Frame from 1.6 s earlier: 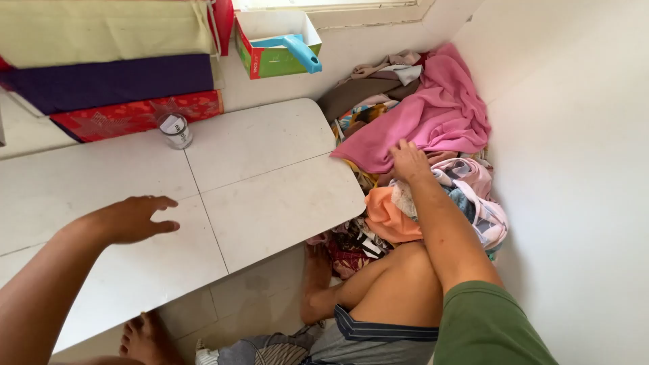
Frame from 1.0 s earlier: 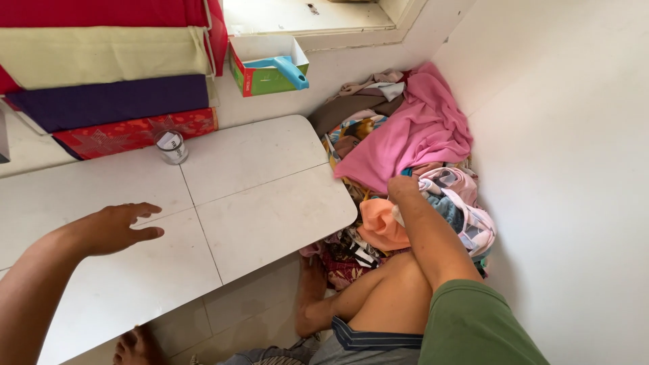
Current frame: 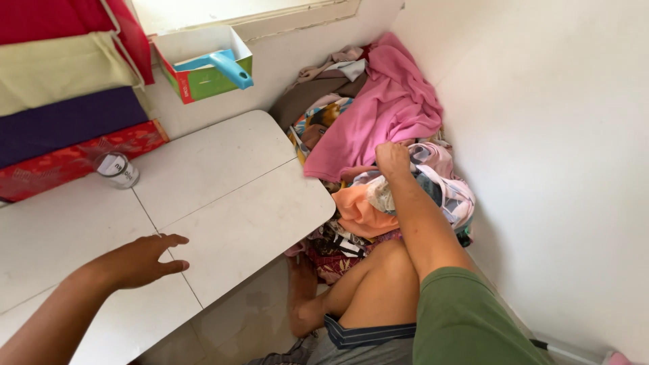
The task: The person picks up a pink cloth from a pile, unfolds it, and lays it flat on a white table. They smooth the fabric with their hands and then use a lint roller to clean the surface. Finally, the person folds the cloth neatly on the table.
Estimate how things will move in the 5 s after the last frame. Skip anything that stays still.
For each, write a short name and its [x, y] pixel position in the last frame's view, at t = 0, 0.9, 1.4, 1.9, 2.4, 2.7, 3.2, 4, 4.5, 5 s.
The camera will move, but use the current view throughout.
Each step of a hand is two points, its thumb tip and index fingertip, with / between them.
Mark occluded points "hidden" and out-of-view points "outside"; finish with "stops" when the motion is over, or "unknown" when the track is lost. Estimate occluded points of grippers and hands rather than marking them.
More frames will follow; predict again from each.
pink cloth: [380, 114] [391, 105] [241, 218] [35, 359] outside [30, 343] outside outside outside outside
left hand: [185, 265]/[183, 246] [170, 260]/[168, 244] [234, 220]/[238, 189] [95, 201]/[116, 205] [79, 233]/[76, 210] [7, 236]/[7, 218] outside [90, 266]/[79, 265] [34, 294]/[49, 284] outside/[23, 256]
right hand: [384, 152]/[386, 154] [355, 137]/[360, 136] [207, 164]/[216, 171] [120, 244]/[121, 236] [73, 225]/[73, 226] [131, 234]/[129, 210] [172, 244]/[161, 230] [108, 320]/[63, 202] [125, 202]/[145, 223] [131, 269]/[99, 167]

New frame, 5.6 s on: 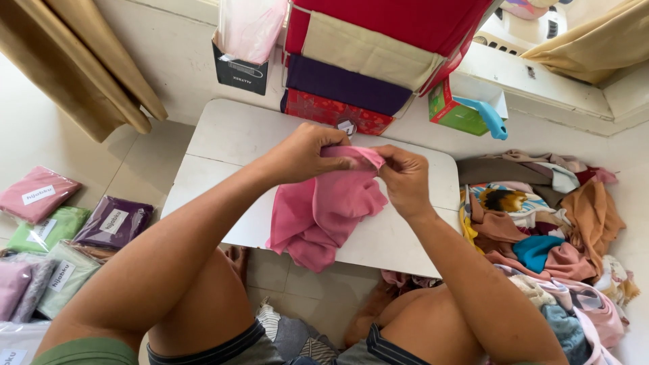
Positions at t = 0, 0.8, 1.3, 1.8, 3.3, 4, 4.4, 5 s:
pink cloth: [324, 208] [384, 172] [373, 144] [356, 168] [275, 139] [308, 195] [320, 181] [319, 176]
left hand: [350, 162]/[347, 159] [293, 145]/[284, 135] [244, 50]/[253, 38] [306, 143]/[310, 65] outside/[106, 31] [342, 161]/[352, 152] [334, 130]/[338, 131] [327, 121]/[336, 118]
right hand: [368, 159]/[367, 153] [636, 140]/[622, 141] [594, 127]/[589, 122] [448, 148]/[454, 136] [416, 160]/[413, 154] [347, 178]/[350, 176] [373, 173]/[381, 174] [384, 165]/[388, 161]

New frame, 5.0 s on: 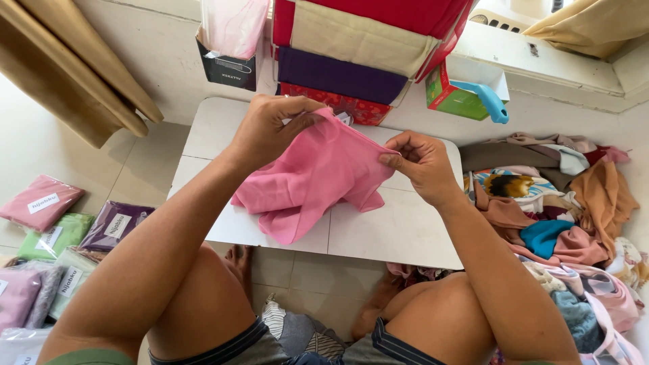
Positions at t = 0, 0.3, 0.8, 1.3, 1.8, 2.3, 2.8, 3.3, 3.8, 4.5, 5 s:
pink cloth: [314, 172] [314, 171] [311, 181] [291, 158] [316, 199] [329, 179] [391, 156] [354, 169] [336, 197] [405, 172] [397, 189]
left hand: [319, 117]/[327, 113] [318, 112]/[325, 111] [333, 124]/[339, 122] [236, 48]/[238, 35] [355, 152]/[355, 142] [328, 161]/[327, 144] [253, 120]/[251, 115] [257, 76]/[269, 84] [345, 161]/[346, 159] [254, 129]/[255, 120] [221, 128]/[224, 118]
right hand: [381, 158]/[385, 154] [382, 162]/[393, 154] [368, 167]/[371, 159] [408, 168]/[413, 162] [343, 171]/[367, 125] [420, 123]/[419, 120] [634, 130]/[623, 124] [485, 157]/[516, 133] [370, 166]/[371, 156] unknown

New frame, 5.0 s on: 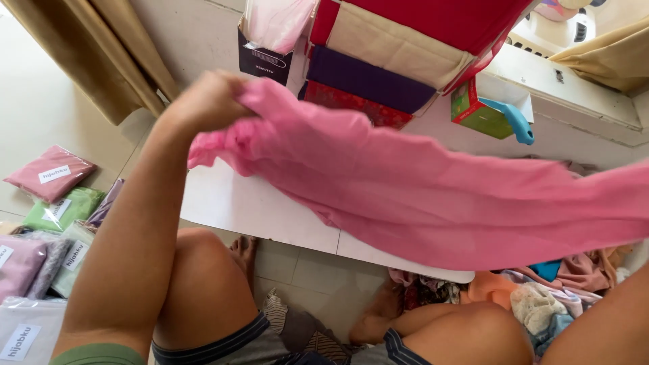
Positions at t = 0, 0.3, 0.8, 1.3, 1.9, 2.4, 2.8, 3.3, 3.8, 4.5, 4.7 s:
pink cloth: [416, 193] [360, 205] [359, 187] [392, 170] [372, 171] [375, 166] [357, 200] [359, 205] [350, 200] [350, 197] [355, 199]
left hand: [247, 114]/[250, 104] [334, 176]/[330, 171] [313, 138]/[323, 127] [270, 76]/[274, 68] [241, 33]/[239, 38] [98, 23]/[104, 16] [297, 93]/[287, 97] [387, 183]/[383, 169] [386, 162]/[380, 152] [380, 136]/[377, 120] [379, 165]/[389, 137]

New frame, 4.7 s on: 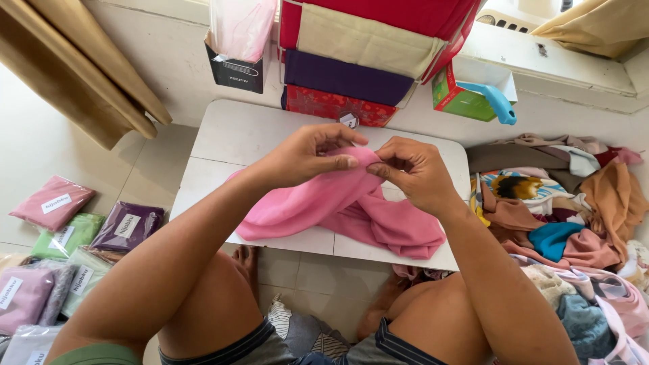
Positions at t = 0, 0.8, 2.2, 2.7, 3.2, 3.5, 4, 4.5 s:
pink cloth: [335, 200] [339, 206] [327, 195] [333, 191] [351, 184] [355, 182] [353, 186] [358, 174]
left hand: [353, 164]/[362, 135] [356, 182]/[359, 161] [325, 148]/[327, 151] [325, 146]/[331, 138] [322, 151]/[336, 156] [322, 151]/[334, 146] [332, 177]/[330, 163] [335, 139]/[326, 144]
right hand: [369, 168]/[371, 166] [364, 166]/[367, 158] [386, 147]/[387, 143] [415, 128]/[412, 130] [458, 119]/[456, 120] [468, 117]/[465, 120] [473, 115]/[471, 117] [485, 109]/[485, 112]

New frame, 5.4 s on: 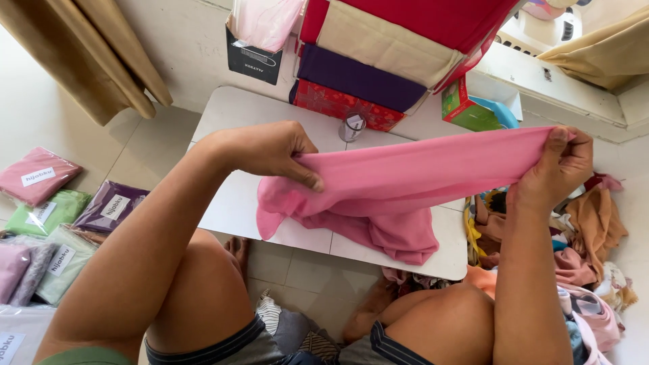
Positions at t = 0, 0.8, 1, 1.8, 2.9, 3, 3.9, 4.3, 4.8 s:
pink cloth: [385, 188] [387, 173] [386, 178] [377, 184] [367, 204] stops
left hand: [315, 192]/[294, 184] [289, 144]/[272, 131] [295, 149]/[273, 132] [314, 141]/[293, 136] [323, 172]/[325, 173] [326, 161]/[325, 162] [372, 157]/[377, 152] [366, 160]/[373, 126] [375, 156]/[381, 125]
right hand: [568, 133]/[561, 139] [590, 146]/[589, 152] [605, 147]/[602, 155] [512, 160]/[549, 148] [387, 172]/[385, 166] [392, 168]/[389, 166] [370, 173]/[371, 165] [383, 161]/[378, 153] [382, 164]/[387, 154]

